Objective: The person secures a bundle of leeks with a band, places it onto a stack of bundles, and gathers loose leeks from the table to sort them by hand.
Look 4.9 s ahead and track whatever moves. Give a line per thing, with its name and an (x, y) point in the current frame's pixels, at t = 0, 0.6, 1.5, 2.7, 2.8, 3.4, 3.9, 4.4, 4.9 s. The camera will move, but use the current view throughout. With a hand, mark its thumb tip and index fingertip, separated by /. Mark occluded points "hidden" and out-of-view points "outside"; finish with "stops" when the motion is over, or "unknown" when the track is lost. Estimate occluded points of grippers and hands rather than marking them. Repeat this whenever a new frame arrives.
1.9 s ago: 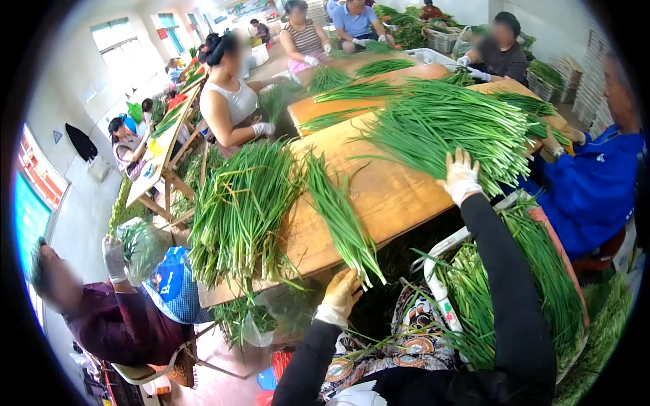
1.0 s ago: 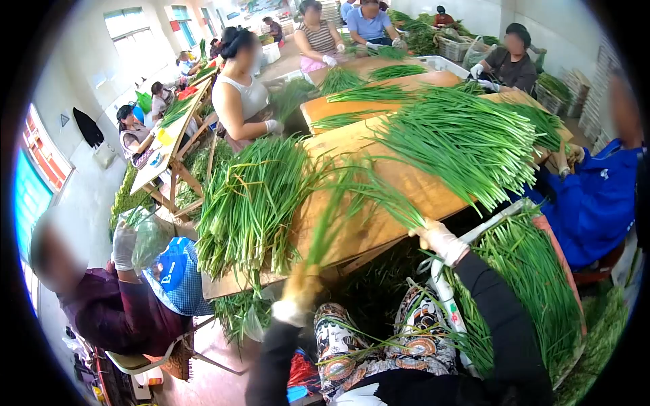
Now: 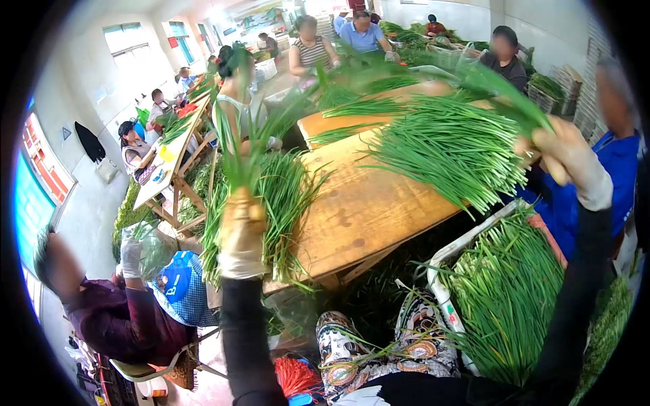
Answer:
small bunch of leeks: (244, 152) (365, 217) (365, 225) (352, 228) (351, 232) (349, 232) (344, 229) (351, 225) (366, 230)
left hand: (232, 197)/(244, 197) (368, 274)/(372, 269) (379, 278)/(382, 269) (369, 263)/(374, 258) (373, 265)/(377, 261) (374, 273)/(379, 269) (365, 267)/(377, 263) (381, 263)/(386, 258) (389, 263)/(393, 259)
right hand: (540, 161)/(522, 152) (405, 237)/(414, 221) (391, 282)/(407, 280) (385, 281)/(393, 278) (381, 289)/(391, 285) (380, 278)/(386, 281) (411, 263)/(427, 259) (403, 273)/(418, 267) (403, 274)/(401, 285)

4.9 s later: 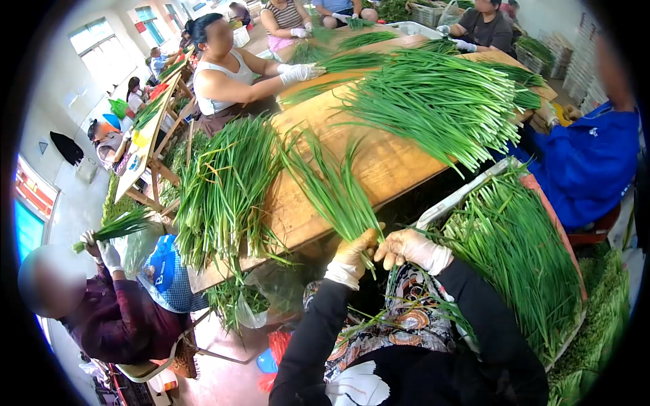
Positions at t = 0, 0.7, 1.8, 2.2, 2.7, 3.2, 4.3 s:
small bunch of leeks: (340, 195) (334, 206) (338, 207) (352, 210) (380, 222) (427, 173) hidden
slim bunch of trimmed leeks: (120, 226) (120, 226) (120, 226) (120, 226) (120, 226) (120, 226) (289, 163)
left hand: (369, 231)/(374, 225) (366, 253)/(365, 245) (371, 250)/(380, 245) (374, 270)/(355, 256) (389, 292)/(393, 287) (409, 294)/(417, 291) (320, 223)/(273, 201)
right hand: (385, 243)/(384, 255) (386, 318)/(388, 326) (424, 260)/(419, 258) (389, 275)/(391, 263) (384, 263)/(369, 258) (409, 235)/(399, 214) (359, 194)/(360, 186)

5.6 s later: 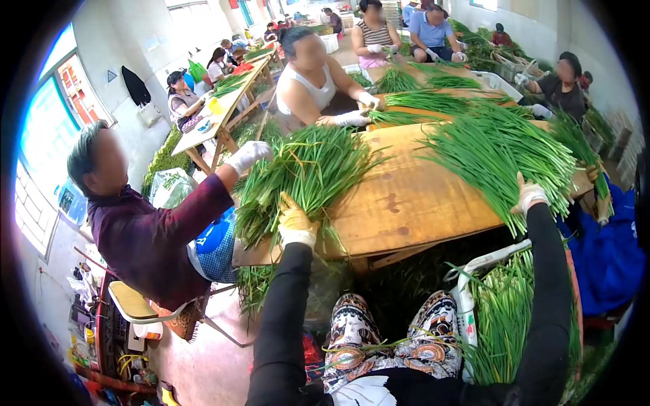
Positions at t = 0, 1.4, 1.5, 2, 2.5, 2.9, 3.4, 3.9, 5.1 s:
thick bunch of leeks: (315, 173) (401, 185) (407, 189) (399, 199) (401, 202) (391, 205) (394, 219) (414, 67) (395, 120)
left hand: (322, 223)/(283, 192) (410, 220)/(404, 218) (409, 219)/(408, 218) (377, 211)/(340, 196) (365, 203)/(325, 197) (341, 203)/(329, 202) (391, 205)/(394, 204) (429, 109)/(404, 71) (425, 131)/(389, 53)
right hand: (513, 208)/(521, 168) (407, 213)/(409, 202) (414, 212)/(413, 200) (444, 192)/(457, 188) (438, 185)/(453, 179) (416, 205)/(438, 183) (391, 216)/(390, 211) (404, 128)/(411, 91) (381, 58)/(375, 48)

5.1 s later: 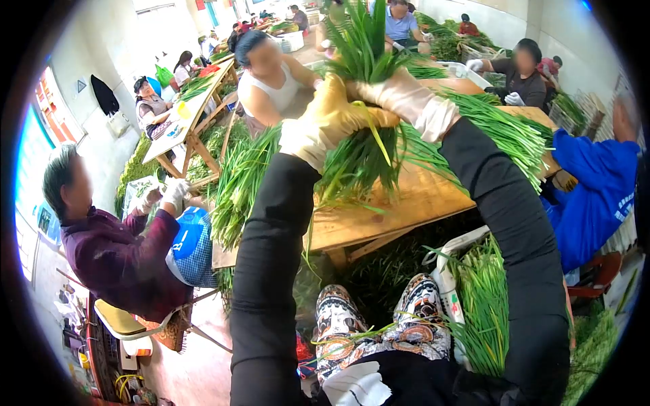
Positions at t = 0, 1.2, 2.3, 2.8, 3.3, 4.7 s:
thick bunch of leeks: (364, 112) (528, 185) (487, 255) (501, 255) (494, 285) (490, 235)
left hand: (393, 121)/(357, 49) (351, 283)/(351, 275) (419, 298)/(408, 245) (362, 272)/(359, 271) (410, 239)/(427, 247) (401, 292)/(389, 254)
right hand: (350, 54)/(344, 45) (617, 92)/(600, 75) (583, 165)/(571, 176) (608, 191)/(602, 191) (611, 240)/(603, 248) (555, 127)/(550, 143)

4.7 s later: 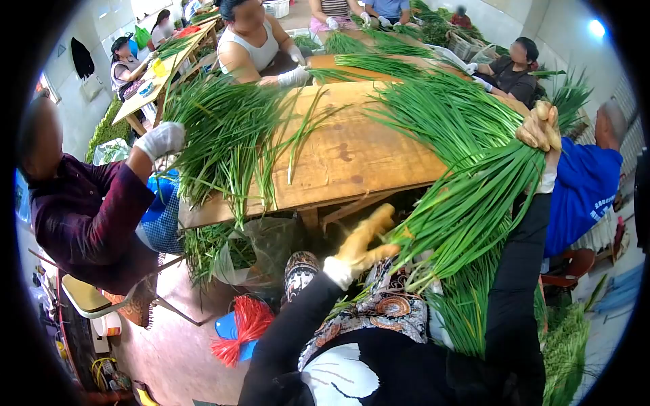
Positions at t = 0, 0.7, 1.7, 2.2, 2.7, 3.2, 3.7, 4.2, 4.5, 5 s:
thick bunch of leeks: (482, 198) (484, 202) (498, 217) (496, 216) (487, 181) (482, 182) (480, 177) (459, 151) (452, 154) (461, 156)
left hand: (388, 253)/(374, 212) (391, 261)/(387, 218) (408, 250)/(411, 246) (388, 238)/(392, 229) (352, 235)/(362, 247) (387, 238)/(388, 220) (367, 240)/(366, 237) (391, 268)/(384, 253) (377, 221)/(352, 194) (396, 216)/(385, 201)
right hand: (552, 106)/(547, 118) (576, 109)/(573, 126) (557, 135)/(547, 148) (553, 130)/(535, 136) (549, 98)/(527, 92) (556, 85)/(539, 79) (555, 82)/(532, 74) (521, 64)/(504, 64) (514, 62)/(499, 61) (512, 62)/(491, 61)

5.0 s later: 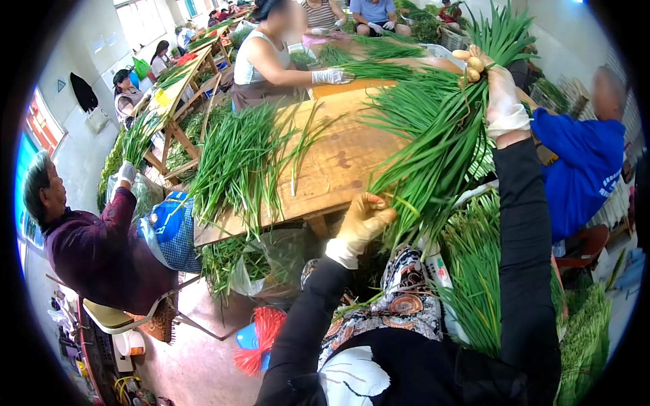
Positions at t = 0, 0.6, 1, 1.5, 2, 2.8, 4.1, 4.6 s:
thick bunch of leeks: (445, 147) (442, 158) (452, 145) (440, 139) (451, 132) (454, 140) (433, 142) (457, 132)
left hand: (391, 213)/(380, 200) (339, 200)/(354, 186) (320, 229)/(325, 230) (393, 229)/(401, 213) (376, 221)/(359, 204) (371, 227)/(379, 226) (379, 243)/(380, 231) (375, 253)/(361, 215)
right hand: (479, 45)/(459, 49) (483, 64)/(468, 64) (503, 48)/(485, 50) (479, 39)/(462, 42) (497, 32)/(481, 35) (483, 34)/(466, 42) (485, 31)/(463, 34) (503, 21)/(487, 22)

